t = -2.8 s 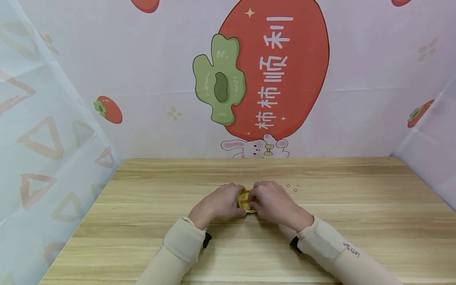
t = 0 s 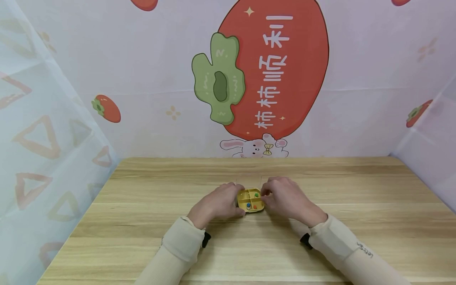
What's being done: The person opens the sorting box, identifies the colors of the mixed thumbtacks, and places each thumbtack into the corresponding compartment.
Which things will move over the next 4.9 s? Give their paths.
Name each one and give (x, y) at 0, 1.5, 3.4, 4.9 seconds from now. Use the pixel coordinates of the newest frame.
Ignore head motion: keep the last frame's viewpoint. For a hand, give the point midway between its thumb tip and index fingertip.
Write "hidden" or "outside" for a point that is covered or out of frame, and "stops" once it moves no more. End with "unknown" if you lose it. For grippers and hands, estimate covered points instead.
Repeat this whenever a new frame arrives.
right hand: (258, 200) (289, 190) (293, 193) unknown

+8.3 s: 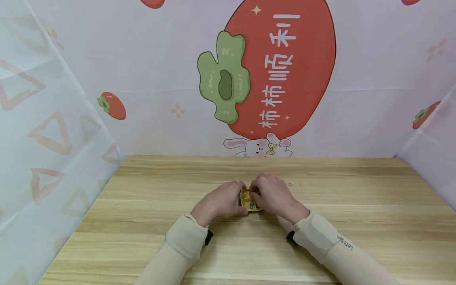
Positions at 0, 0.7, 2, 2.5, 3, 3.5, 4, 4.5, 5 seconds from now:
right hand: (247, 195) (248, 196) (261, 195) (273, 188) (283, 181) (288, 181) (289, 183) (288, 185) (288, 186)

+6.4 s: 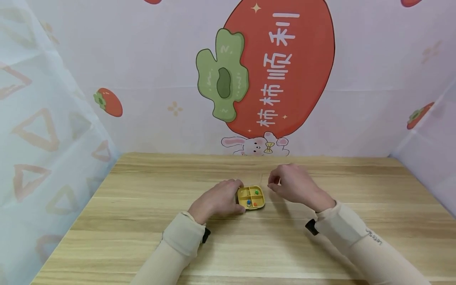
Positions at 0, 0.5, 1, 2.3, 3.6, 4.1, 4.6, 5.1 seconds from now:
red-rimmed metal thumbtack: (268, 184) (253, 188) (246, 190) hidden hidden hidden (244, 194) (244, 194)
right hand: (267, 188) (251, 193) (244, 193) (243, 192) (243, 193) (243, 193) (246, 194) (256, 194)

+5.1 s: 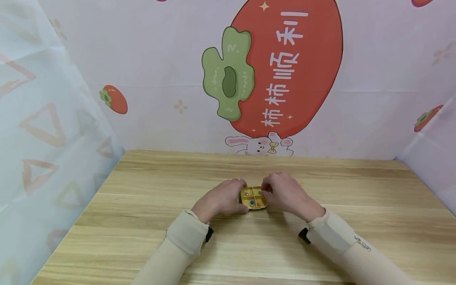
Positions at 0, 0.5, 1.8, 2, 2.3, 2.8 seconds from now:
right hand: (259, 194) (275, 194) (297, 183) stops

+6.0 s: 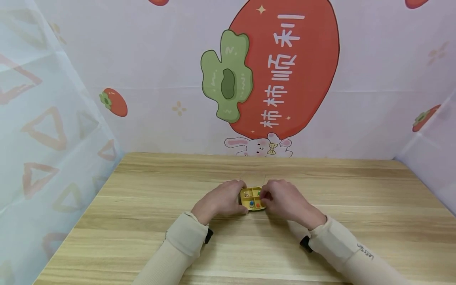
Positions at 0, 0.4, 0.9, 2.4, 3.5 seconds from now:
right hand: (259, 202) (257, 203) (257, 204) (264, 200) (270, 192)

